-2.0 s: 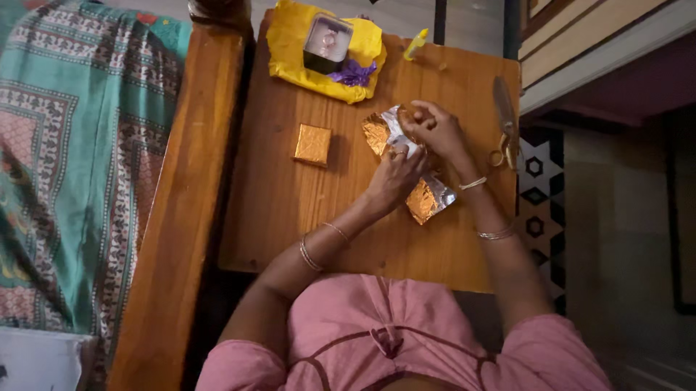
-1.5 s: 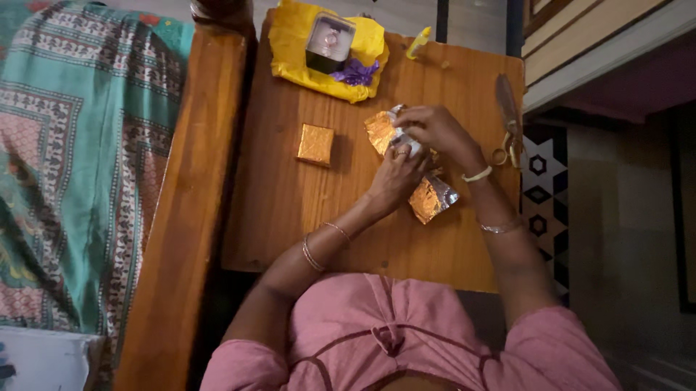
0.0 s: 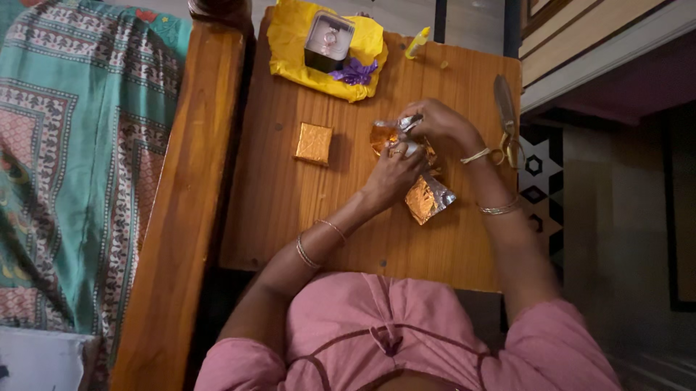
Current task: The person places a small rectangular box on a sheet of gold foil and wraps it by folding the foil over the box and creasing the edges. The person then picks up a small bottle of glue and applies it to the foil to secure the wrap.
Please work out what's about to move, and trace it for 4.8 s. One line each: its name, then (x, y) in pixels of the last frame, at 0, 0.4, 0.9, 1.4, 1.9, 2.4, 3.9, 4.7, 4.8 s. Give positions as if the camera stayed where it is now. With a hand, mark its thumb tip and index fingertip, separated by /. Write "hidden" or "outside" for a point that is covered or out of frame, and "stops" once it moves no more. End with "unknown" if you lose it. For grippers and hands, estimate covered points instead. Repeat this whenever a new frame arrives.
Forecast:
gold foil sheet with silver backing: (413, 169) (418, 179) (423, 186) (425, 182) (421, 181) (422, 179) (418, 173) (415, 161) (415, 161)
small clear box with white lining: (411, 149) hidden hidden hidden (426, 172) (427, 174) (424, 171) hidden hidden
left hand: (411, 173)/(425, 158) (412, 176)/(424, 154) (415, 178)/(433, 155) (407, 170)/(413, 166) (403, 182)/(412, 168) (395, 196)/(408, 182) (393, 192)/(409, 172) (402, 176)/(402, 166) (403, 175)/(402, 167)
right hand: (405, 136)/(397, 125) (416, 140)/(407, 132) (432, 157)/(425, 148) (444, 163)/(436, 156) (456, 177)/(444, 159) (448, 196)/(444, 181) (445, 186)/(436, 181) (438, 169)/(440, 162) (440, 167)/(441, 159)

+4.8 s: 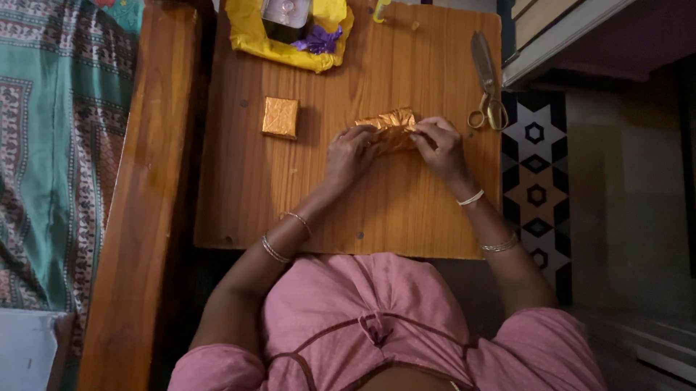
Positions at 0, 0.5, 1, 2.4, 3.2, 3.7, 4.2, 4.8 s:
left hand: (377, 146)/(375, 137) (375, 125)/(373, 124) (374, 125)/(376, 116) (368, 125)/(362, 119) (366, 116)/(357, 107) (362, 113)/(354, 106) (410, 170)/(397, 130) (410, 172)/(401, 131)
right hand: (414, 135)/(414, 126) (408, 124)/(410, 119) (406, 122)/(407, 117) (408, 122)/(408, 113) (405, 126)/(405, 118) (403, 125)/(403, 118) (407, 120)/(405, 119) (418, 110)/(411, 113)

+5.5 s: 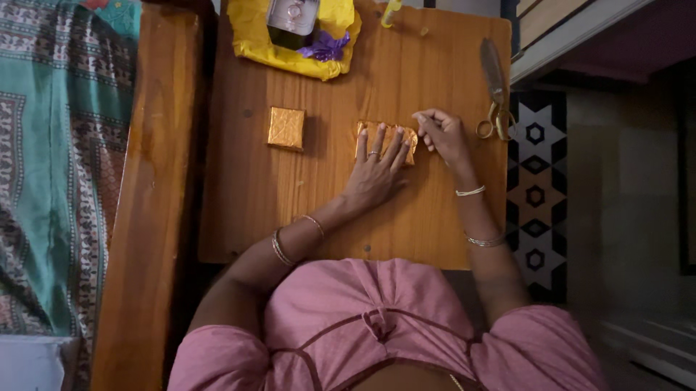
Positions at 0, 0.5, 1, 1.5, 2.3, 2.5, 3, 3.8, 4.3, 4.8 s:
gold foil sheet with silver backing: (386, 140) (398, 146) (383, 147) (390, 154) (391, 149) (394, 150) (394, 139) stops
small clear box with white lining: hidden hidden (390, 147) (390, 147) (388, 147) (391, 147) (387, 136) (392, 133) stops
left hand: (407, 183)/(406, 141) (398, 147)/(392, 111) (343, 106)/(338, 82) (356, 115)/(335, 85) (344, 122)/(331, 84) (350, 115)/(333, 86) (348, 112)/(348, 104) (356, 150)/(362, 116) (373, 138)/(372, 121) (361, 149)/(362, 129)
right hand: (422, 118)/(415, 118) (419, 119)/(413, 119) (436, 103)/(431, 100) (422, 144)/(444, 98) (427, 144)/(432, 116) (429, 133)/(433, 120) (402, 92)/(397, 89) (447, 124)/(459, 93) (406, 145)/(407, 110) (396, 169)/(390, 106)

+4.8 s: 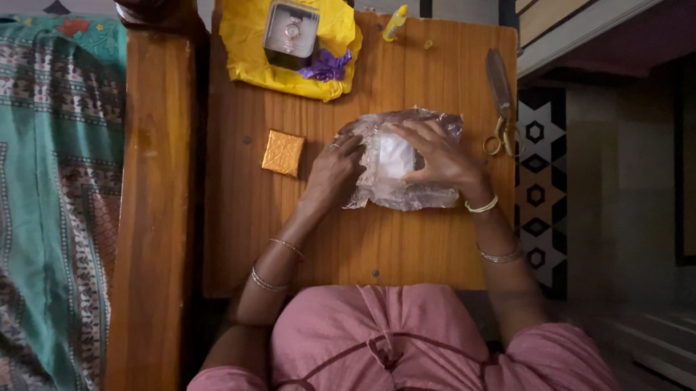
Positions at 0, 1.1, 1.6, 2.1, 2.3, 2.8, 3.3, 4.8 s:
small clear box with white lining: (395, 155) (398, 149) (394, 150) (392, 150) (390, 152) (393, 153) (391, 145) (390, 141)
left hand: (363, 169)/(363, 148) (364, 170)/(364, 133) (364, 171)/(363, 136) (371, 171)/(367, 132) (370, 170)/(368, 133) (370, 172)/(368, 135) (368, 161)/(369, 124) (366, 156)/(369, 122)
right hand: (399, 187)/(391, 123) (422, 152)/(427, 129) (419, 154)/(426, 131) (419, 157)/(423, 133) (417, 162)/(419, 138) (428, 159)/(424, 142) (440, 180)/(442, 166) (457, 172)/(454, 163)

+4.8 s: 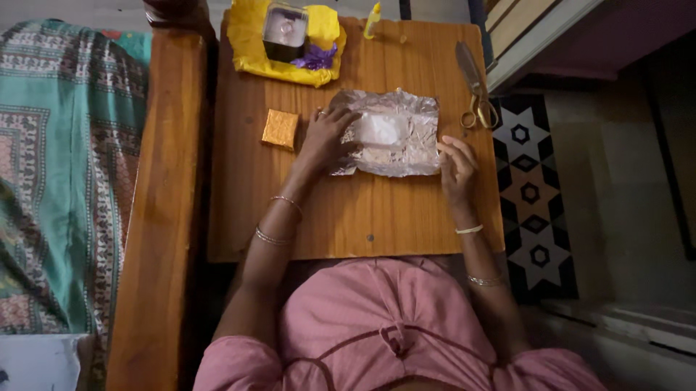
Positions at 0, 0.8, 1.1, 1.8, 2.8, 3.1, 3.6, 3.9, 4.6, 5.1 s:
left hand: (359, 146)/(359, 115) (359, 147)/(358, 115) (358, 146)/(358, 115) (358, 146)/(357, 114) (361, 146)/(358, 116) (358, 142)/(357, 116) (349, 122)/(360, 125) (355, 141)/(357, 125) (358, 122)/(352, 118) (367, 120)/(362, 120)
right hand: (443, 151)/(440, 145) (437, 155)/(437, 145) (434, 157)/(437, 145) (437, 155)/(437, 144) (405, 174)/(409, 152) (410, 162)/(410, 154) (411, 134)/(411, 129) (413, 132)/(416, 128) (416, 131)/(410, 119) (389, 131)/(394, 110)

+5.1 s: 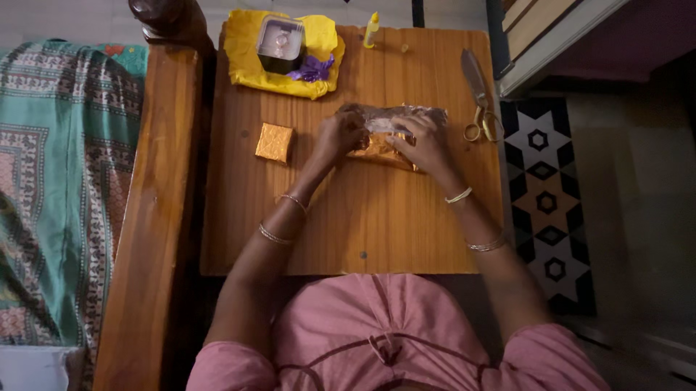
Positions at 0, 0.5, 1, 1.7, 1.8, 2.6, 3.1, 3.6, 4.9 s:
gold foil sheet with silver backing: (389, 137) (387, 143) (385, 145) (388, 144) (387, 149) (381, 151) (380, 160) (374, 164) (376, 164)
small clear box with white lining: (380, 126) (379, 133) (380, 142) (391, 147) (379, 150) (379, 153) hidden hidden hidden
left hand: (366, 130)/(361, 130) (366, 142)/(365, 129) (367, 149)/(370, 138) (386, 161)/(386, 152) (401, 189)/(399, 172) (395, 192)/(398, 169) (391, 193)/(397, 168) (390, 189)/(395, 167) (386, 190)/(389, 176)
right hand: (388, 141)/(393, 121) (388, 151)/(391, 137) (391, 156)/(390, 139) (392, 159)/(392, 148) (393, 157)/(392, 145) (382, 135)/(379, 115) (388, 137)/(385, 132) (383, 148)/(383, 143) (390, 166)/(378, 160)

